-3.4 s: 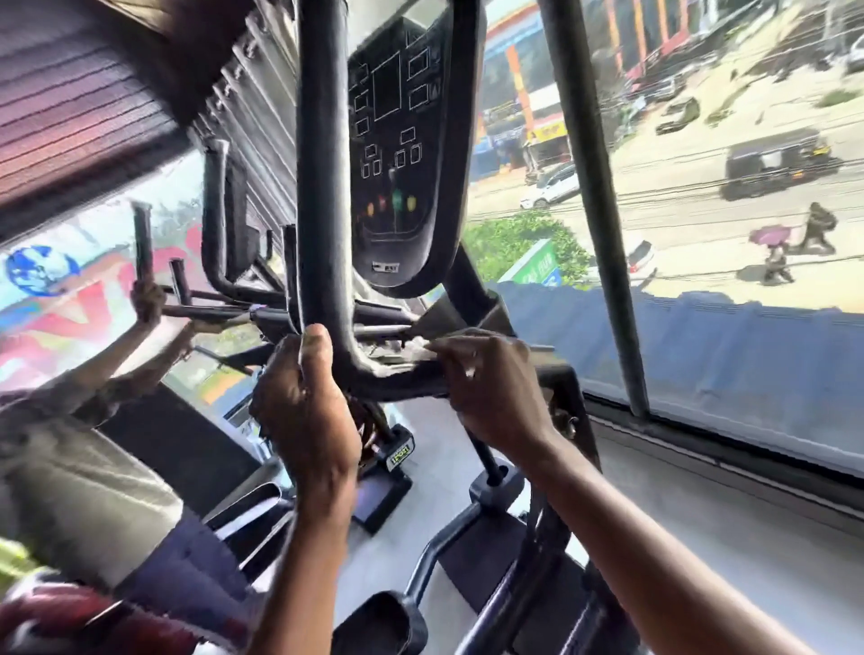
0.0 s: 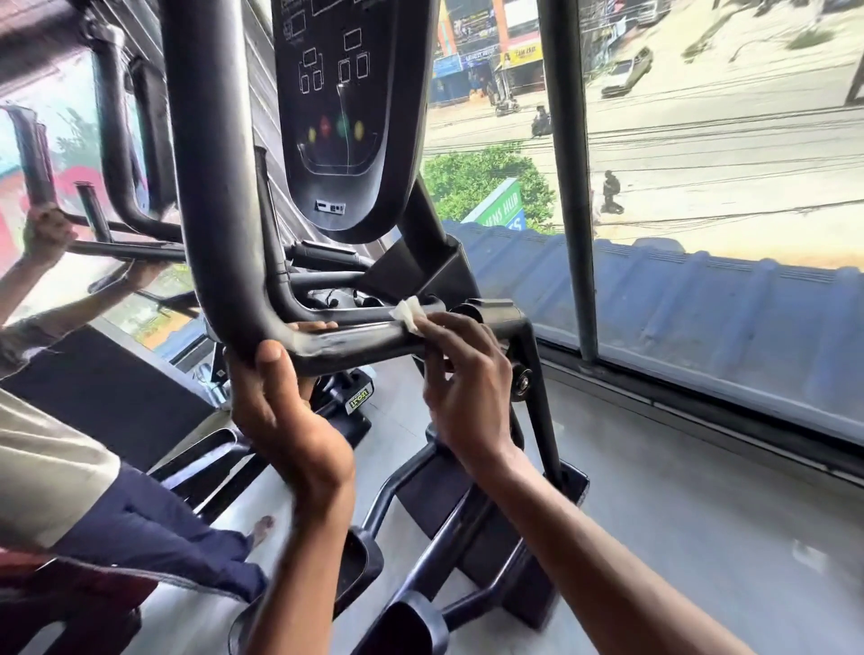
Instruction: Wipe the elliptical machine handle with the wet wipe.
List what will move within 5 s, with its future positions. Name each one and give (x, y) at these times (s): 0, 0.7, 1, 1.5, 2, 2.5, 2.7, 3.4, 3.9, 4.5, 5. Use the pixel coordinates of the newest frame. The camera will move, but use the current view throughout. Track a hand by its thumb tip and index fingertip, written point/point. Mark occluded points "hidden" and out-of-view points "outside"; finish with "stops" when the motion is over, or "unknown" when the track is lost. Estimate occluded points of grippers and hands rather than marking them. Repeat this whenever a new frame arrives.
white wet wipe: (408, 315) (461, 313) (464, 333) (454, 343) (447, 353) (433, 352) (437, 353) (425, 354) (392, 365) (282, 378) (216, 316)
left hand: (262, 336)/(260, 306) (336, 343)/(297, 336) (349, 341)/(334, 327) (359, 354)/(358, 335) (329, 369)/(347, 344) (233, 317)/(327, 299) (242, 309)/(312, 333) (242, 312)/(283, 345) (242, 313)/(258, 357) (235, 309)/(285, 344) (262, 292)/(298, 338)
right hand: (436, 343)/(422, 319) (475, 335)/(466, 319) (472, 336)/(471, 311) (453, 345)/(465, 331) (439, 342)/(452, 331) (430, 356)/(439, 350) (435, 359)/(449, 352) (415, 356)/(434, 350) (386, 355)/(398, 357) (285, 380)/(284, 378) (240, 354)/(210, 316)

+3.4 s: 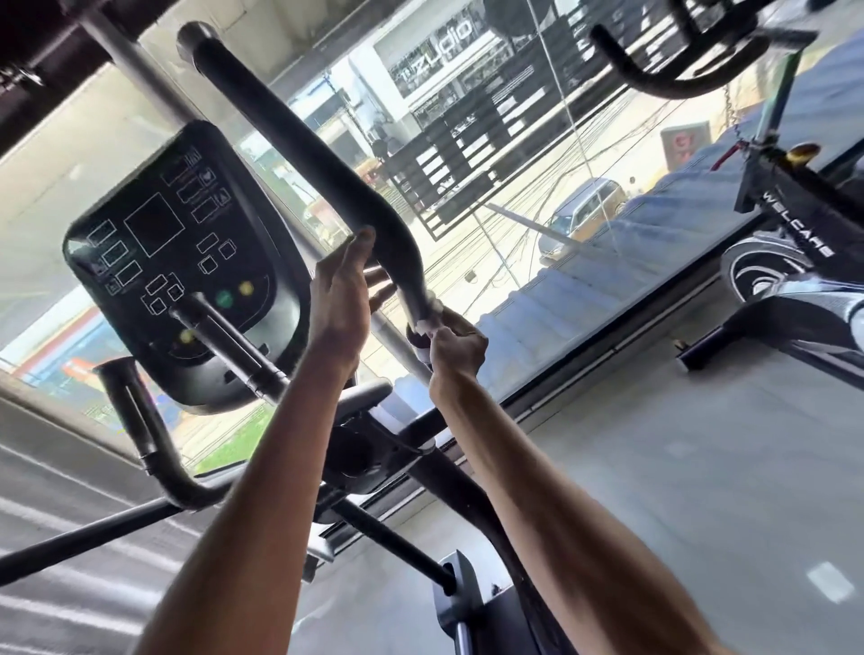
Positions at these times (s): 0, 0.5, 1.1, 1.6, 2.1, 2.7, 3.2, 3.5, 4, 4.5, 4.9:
white wet wipe: (429, 319) (427, 311) (412, 261) (363, 223) (372, 292) (383, 325) (389, 344) (384, 325) (340, 249) (362, 260) (373, 290)
left hand: (364, 235)/(398, 241) (366, 234)/(398, 238) (361, 233)/(400, 239) (335, 278)/(387, 269) (378, 320)/(411, 304) (426, 362)/(403, 329) (425, 365)/(414, 340) (420, 331)/(399, 311) (425, 306)/(403, 277) (418, 322)/(399, 276) (419, 316)/(396, 275)
right hand: (424, 329)/(432, 310) (419, 307)/(427, 301) (414, 262)/(416, 251) (387, 244)/(361, 222) (393, 295)/(405, 296) (424, 323)/(416, 325) (407, 353)/(404, 348) (409, 326)/(401, 328) (363, 233)/(386, 247) (366, 252)/(380, 253) (389, 264)/(371, 273)

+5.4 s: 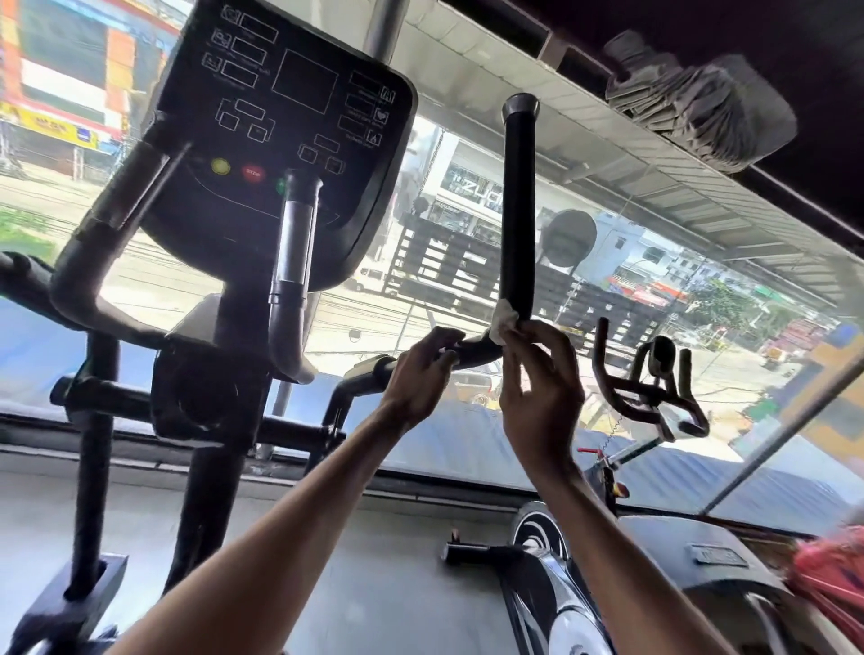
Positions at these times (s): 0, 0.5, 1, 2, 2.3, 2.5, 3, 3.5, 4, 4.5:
white wet wipe: (502, 321) (428, 382) (390, 400) (384, 447) (343, 450) (308, 450) (270, 447) (278, 461) (321, 474) (320, 498)
left hand: (452, 356)/(466, 342) (427, 359)/(441, 350) (373, 393)/(378, 395) (378, 453)/(357, 420) (323, 439)/(297, 418) (294, 428)/(272, 415) (269, 464)/(268, 424) (268, 433)/(267, 438) (316, 495)/(282, 423) (280, 514)/(312, 466)
right hand: (520, 346)/(515, 329) (435, 375)/(438, 371) (388, 412)/(383, 404) (399, 460)/(402, 444) (369, 443)/(362, 430) (326, 483)/(321, 449) (295, 446)/(293, 436) (294, 474)/(297, 448) (314, 495)/(323, 447) (358, 456)/(358, 428)

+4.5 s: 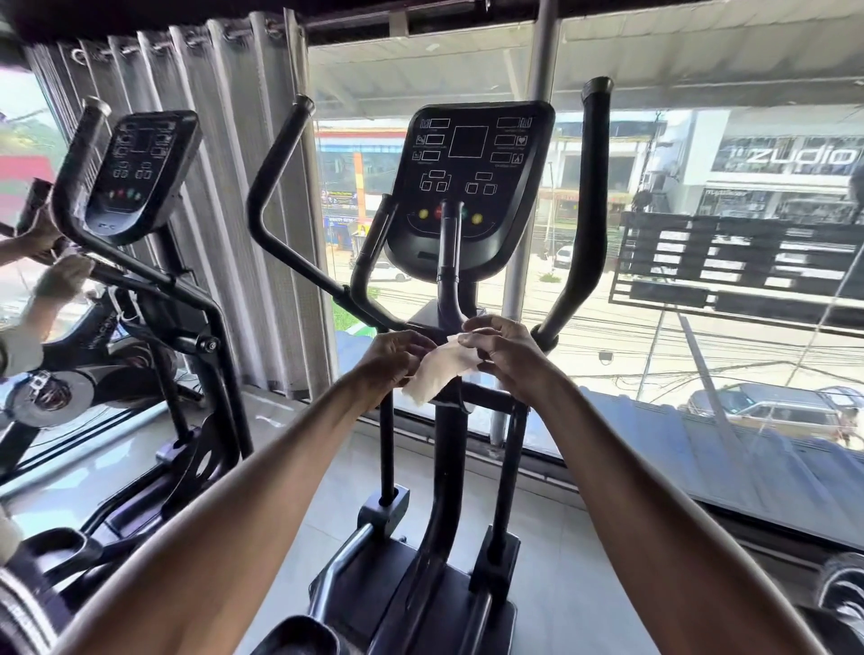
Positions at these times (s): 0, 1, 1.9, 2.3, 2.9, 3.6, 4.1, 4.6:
white wet wipe: (440, 369) (448, 363) (470, 352) (462, 325) (452, 263) (447, 212) (457, 200) (439, 211)
left hand: (421, 375)/(437, 353) (452, 352)/(448, 343) (456, 343)/(458, 322) (451, 320)/(447, 316) (445, 258)/(445, 265) (442, 244)/(449, 249) (443, 252)/(454, 258) (444, 255)/(453, 258)
right hand: (458, 345)/(460, 331) (475, 322)/(487, 321) (476, 343)/(471, 319) (462, 316)/(461, 315) (451, 263)/(453, 256) (448, 223)/(446, 216) (459, 209)/(460, 206) (445, 218)/(445, 214)

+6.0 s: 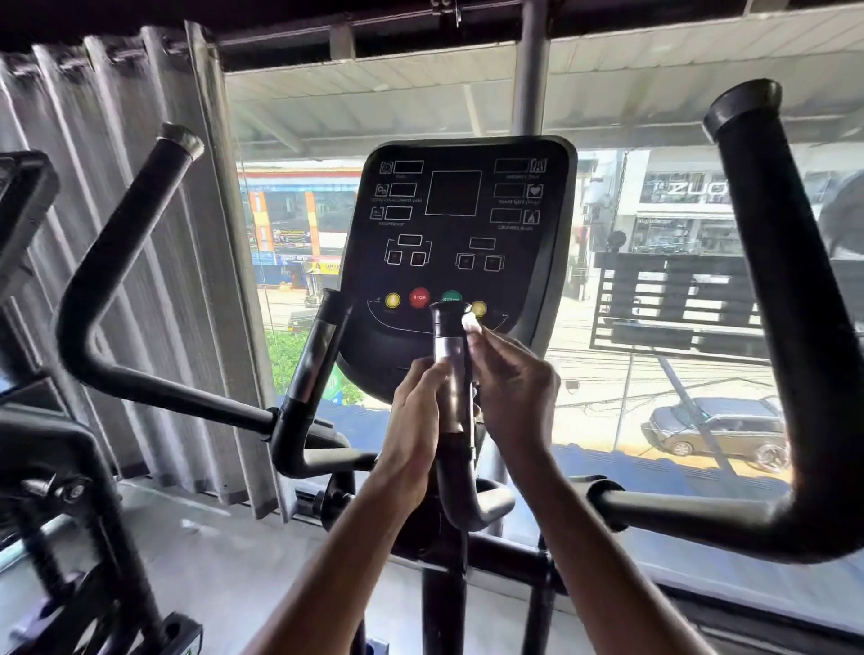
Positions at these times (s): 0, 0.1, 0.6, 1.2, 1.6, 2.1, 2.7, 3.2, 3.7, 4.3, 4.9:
white wet wipe: (471, 323) (474, 319) (426, 344) (433, 354) (472, 350) (472, 345) (459, 371) (452, 402) (467, 390) (424, 423) (429, 448)
left hand: (447, 366)/(464, 376) (443, 378)/(462, 384) (442, 423)/(468, 413) (441, 432)/(458, 421) (442, 430)/(463, 428) (449, 424)/(478, 432) (440, 438)/(469, 446) (427, 447)/(464, 452) (436, 453)/(465, 447) (435, 501)/(461, 483) (436, 533)/(459, 495)
right hand: (475, 330)/(469, 321) (473, 330)/(467, 320) (440, 357)/(435, 353) (448, 369)/(444, 358) (476, 360)/(474, 353) (472, 352)/(459, 360) (466, 392)/(464, 371) (471, 414)/(463, 395) (475, 397)/(466, 396) (433, 448)/(429, 437) (438, 466)/(433, 444)

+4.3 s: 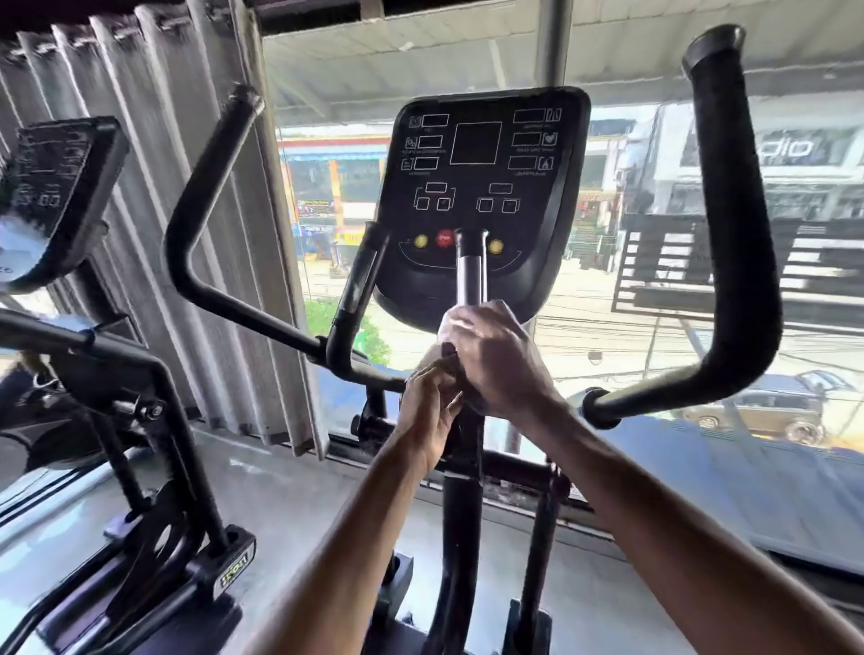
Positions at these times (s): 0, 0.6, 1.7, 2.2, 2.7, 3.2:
white wet wipe: (448, 324) (452, 339) (486, 358) (492, 347) (461, 347) (493, 372)
left hand: (456, 385)/(476, 368) (456, 409)/(475, 380) (479, 297)/(477, 306) (476, 302)/(477, 308) stops
right hand: (455, 343)/(452, 335) (459, 351)/(455, 337) (483, 375)/(484, 364) (495, 359)/(482, 358) (463, 366)/(466, 345) (498, 387)/(494, 382)

